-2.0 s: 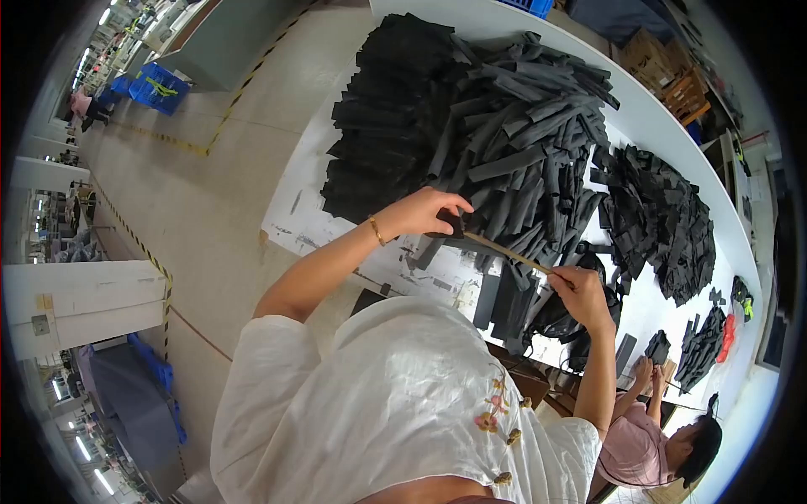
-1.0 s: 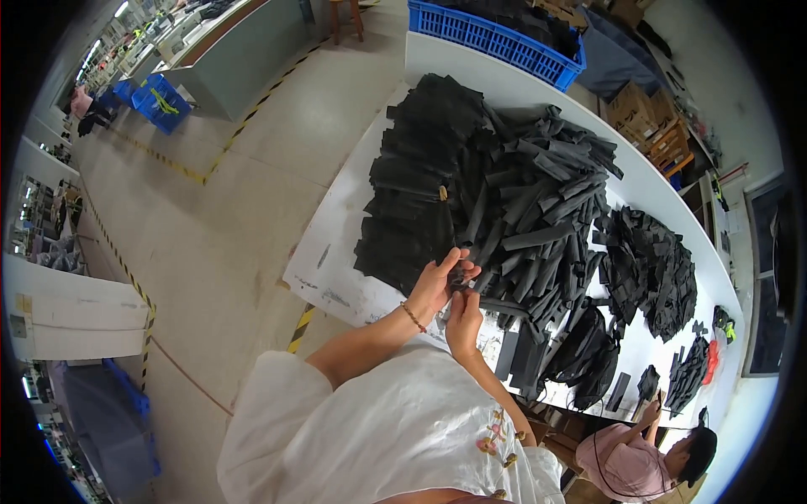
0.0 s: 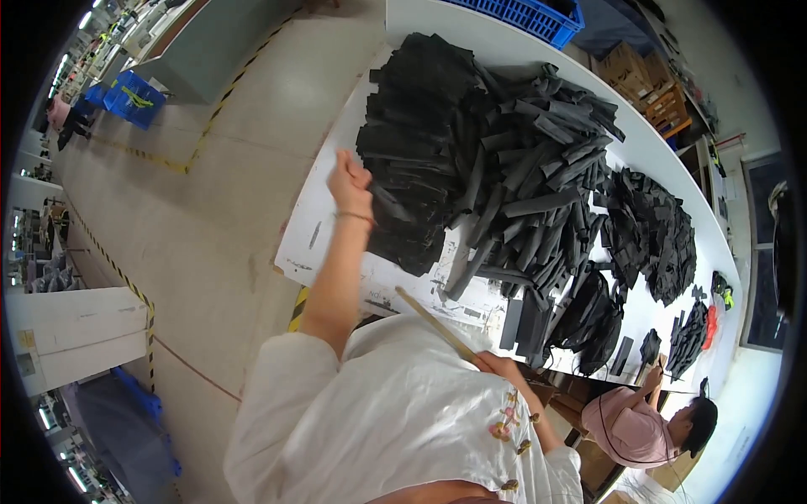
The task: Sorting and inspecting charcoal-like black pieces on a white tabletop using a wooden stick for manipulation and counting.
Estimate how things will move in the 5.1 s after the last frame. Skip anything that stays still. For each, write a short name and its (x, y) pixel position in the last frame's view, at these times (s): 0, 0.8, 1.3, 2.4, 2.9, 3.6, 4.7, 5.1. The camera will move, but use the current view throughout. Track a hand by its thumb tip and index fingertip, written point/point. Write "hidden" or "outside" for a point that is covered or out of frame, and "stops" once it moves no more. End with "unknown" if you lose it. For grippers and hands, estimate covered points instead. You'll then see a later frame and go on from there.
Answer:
wooden stick: (441, 328) (467, 196) (484, 171) (547, 131) (564, 145) (489, 242) (465, 194) (454, 238)
heap of gray fabric tubes: (536, 170) (536, 170) (536, 170) (542, 160) (551, 153) (541, 166) stops
dark fabric tube: (382, 199) (453, 243) (483, 240) hidden hidden hidden hidden hidden
dark fabric tube: hidden hidden hidden hidden hidden (409, 232) (422, 217) (394, 181)
left hand: (338, 149)/(352, 160) (442, 203)/(450, 211) (459, 266)/(454, 277) (485, 114)/(510, 98) (487, 120)/(509, 102) (421, 233)/(419, 229) (417, 199)/(430, 196) (392, 166)/(404, 163)
right hand: (477, 356)/(474, 355) (467, 251)/(469, 254) (508, 219)/(509, 206) (571, 161)/(570, 153) (598, 174)/(595, 159) (499, 282)/(500, 277) (458, 235)/(459, 229) (481, 280)/(477, 275)

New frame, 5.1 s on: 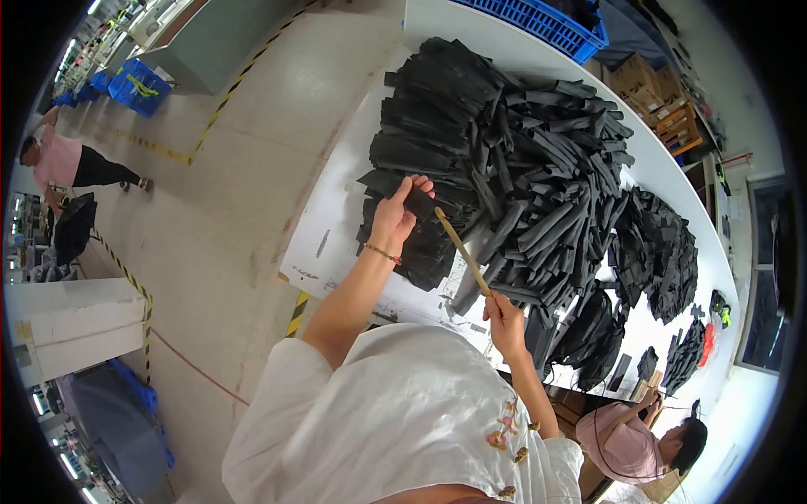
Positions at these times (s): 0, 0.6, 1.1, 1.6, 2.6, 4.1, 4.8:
wooden stick: (465, 256) (434, 228) (445, 283) (446, 273) (528, 187) (498, 238) (485, 249)
stack of flat black fabric strips: (410, 242) (410, 242) (410, 242) (410, 242) (410, 242) (415, 221) (404, 251)
dark fabric tube: (406, 194) (436, 242) (426, 248) (430, 235) (485, 248) hidden hidden
left hand: (405, 178)/(417, 176) (428, 207)/(442, 207) (416, 192)/(423, 198) (434, 195)/(440, 206) (488, 253)/(490, 254) (455, 167)/(459, 167) (441, 233)/(442, 232)
right hand: (490, 300)/(486, 294) (458, 272)/(462, 256) (460, 322)/(462, 324) (468, 325)/(467, 330) (499, 236)/(502, 251) (504, 279)/(502, 278) (491, 288)/(489, 285)

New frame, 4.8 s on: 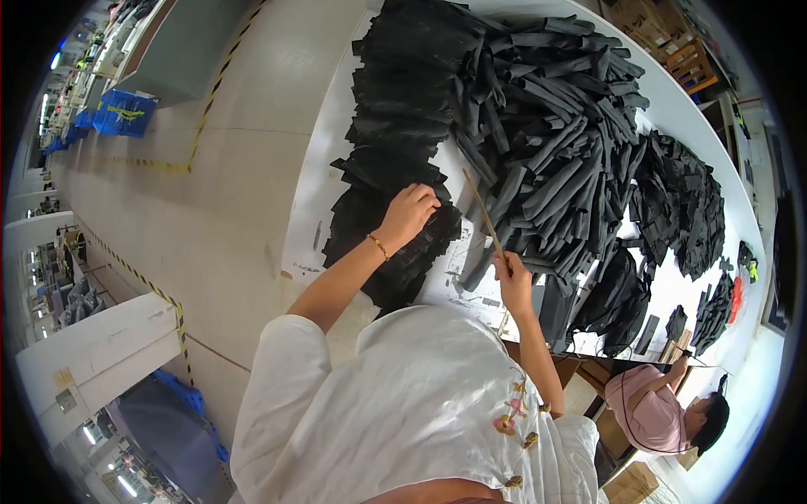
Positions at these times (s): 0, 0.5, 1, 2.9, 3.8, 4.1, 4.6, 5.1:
wooden stick: (487, 218) (491, 238) (495, 245) (490, 240) (506, 163) (621, 148) (490, 186) (462, 219)
dark fabric tube: (422, 205) (415, 198) (432, 206) (435, 198) (491, 222) (521, 230) hidden hidden
left hand: (434, 209)/(435, 208) (431, 206)/(428, 196) (441, 207)/(444, 201) (397, 152)/(414, 157) (481, 218)/(479, 224) (499, 260)/(493, 278) (403, 188)/(408, 182) (411, 183)/(414, 179)
right hand: (497, 261)/(496, 257) (521, 280)/(515, 274) (537, 289)/(535, 284) (498, 298)/(510, 284) (494, 228)/(497, 232) (562, 193)/(558, 193) (532, 232)/(530, 227) (500, 248)/(498, 240)

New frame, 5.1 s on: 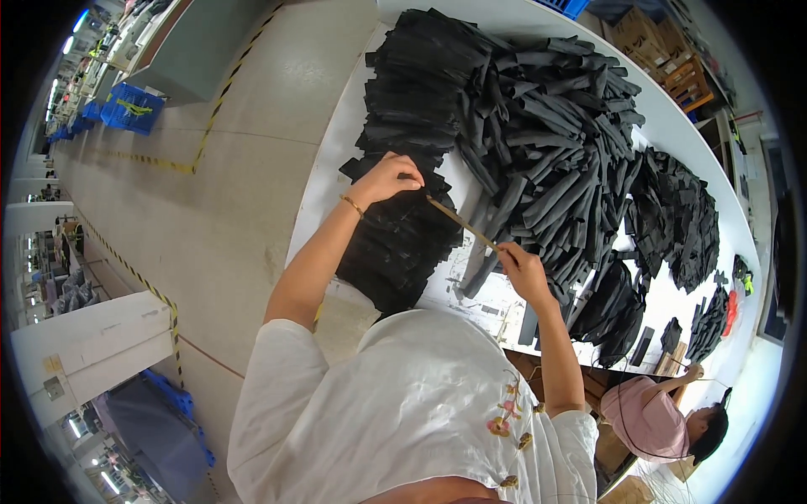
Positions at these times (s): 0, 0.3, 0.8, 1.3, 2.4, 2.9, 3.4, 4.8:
wooden stick: (465, 226) (450, 208) (433, 220) (451, 329) (676, 122) (553, 221) (497, 241) (450, 272)
dark fabric tube: (409, 184) (455, 220) (439, 226) (388, 205) (600, 146) hidden hidden hidden
dark fabric tube: hidden hidden hidden hidden hidden (393, 193) (436, 186) (450, 233)
left hand: (418, 189)/(421, 186) (447, 202)/(436, 182) (422, 184)/(431, 190) (354, 157)/(368, 169) (461, 272)/(460, 286) (397, 201)/(400, 197) (436, 189)/(439, 186) (440, 199)/(445, 207)
right hand: (501, 254)/(500, 246) (475, 246)/(471, 230) (454, 260)/(456, 258) (491, 344)/(492, 345) (653, 150)/(638, 162) (582, 269)/(574, 264) (533, 282)/(532, 275) (467, 315)/(464, 311)

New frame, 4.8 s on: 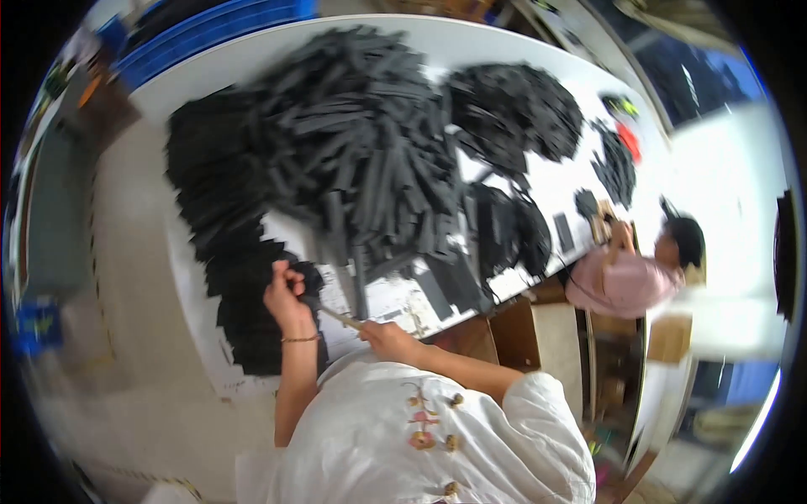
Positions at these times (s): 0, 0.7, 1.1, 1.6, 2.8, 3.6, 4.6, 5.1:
wooden stick: (330, 312) (331, 302) (321, 298) (306, 292) (329, 264) (283, 269) (314, 294) (309, 200)
dark fabric tube: (306, 281) (282, 271) (254, 281) (336, 291) hidden hidden hidden hidden
dark fabric tube: hidden hidden hidden hidden (260, 273) (301, 282) (267, 274) (299, 270)
left hand: (278, 261)/(288, 263) (257, 237)/(269, 237) (226, 233)/(230, 236) (281, 242)/(297, 239) (269, 271)/(267, 267) (268, 264)/(279, 257) (239, 251)/(257, 251) (240, 259)/(252, 253)
right hand: (370, 337)/(366, 335) (368, 336)/(371, 336) (414, 346)/(417, 342) (367, 323)/(364, 315) (381, 266)/(373, 257) (324, 293)/(327, 294) (360, 320)/(366, 327) (343, 284)/(346, 274)

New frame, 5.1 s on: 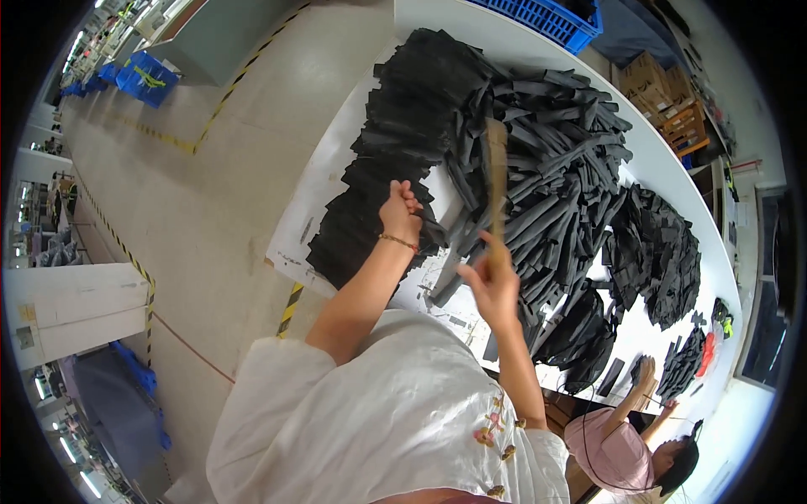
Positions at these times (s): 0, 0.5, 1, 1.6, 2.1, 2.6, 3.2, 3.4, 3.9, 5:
wooden stick: (497, 189) (566, 165) (604, 159) (553, 180) (458, 236) (424, 223) (420, 251) (442, 296) (459, 182) (490, 227)
dark fabric tube: (429, 227) (497, 241) (541, 213) hidden hidden hidden hidden hidden hidden hidden
dark fabric tube: hidden hidden hidden (392, 206) (391, 197) (426, 227) (409, 224) (407, 226) (441, 239) hidden
left hand: (392, 178)/(406, 183) (479, 256)/(474, 271) (459, 208)/(457, 192) (403, 212)/(405, 207) (400, 205)/(397, 200) (409, 200)/(397, 184) (393, 176)/(401, 188) (375, 165)/(381, 180) (426, 193)/(434, 202) (424, 231)/(427, 227)
right hand: (467, 267)/(475, 262) (533, 217)/(529, 233) (577, 195)/(569, 206) (557, 230)/(562, 223) (499, 267)/(499, 257) (448, 252)/(445, 242) (441, 297)/(438, 300) (460, 342)/(459, 344) (455, 244)/(460, 243) (517, 270)/(517, 263)

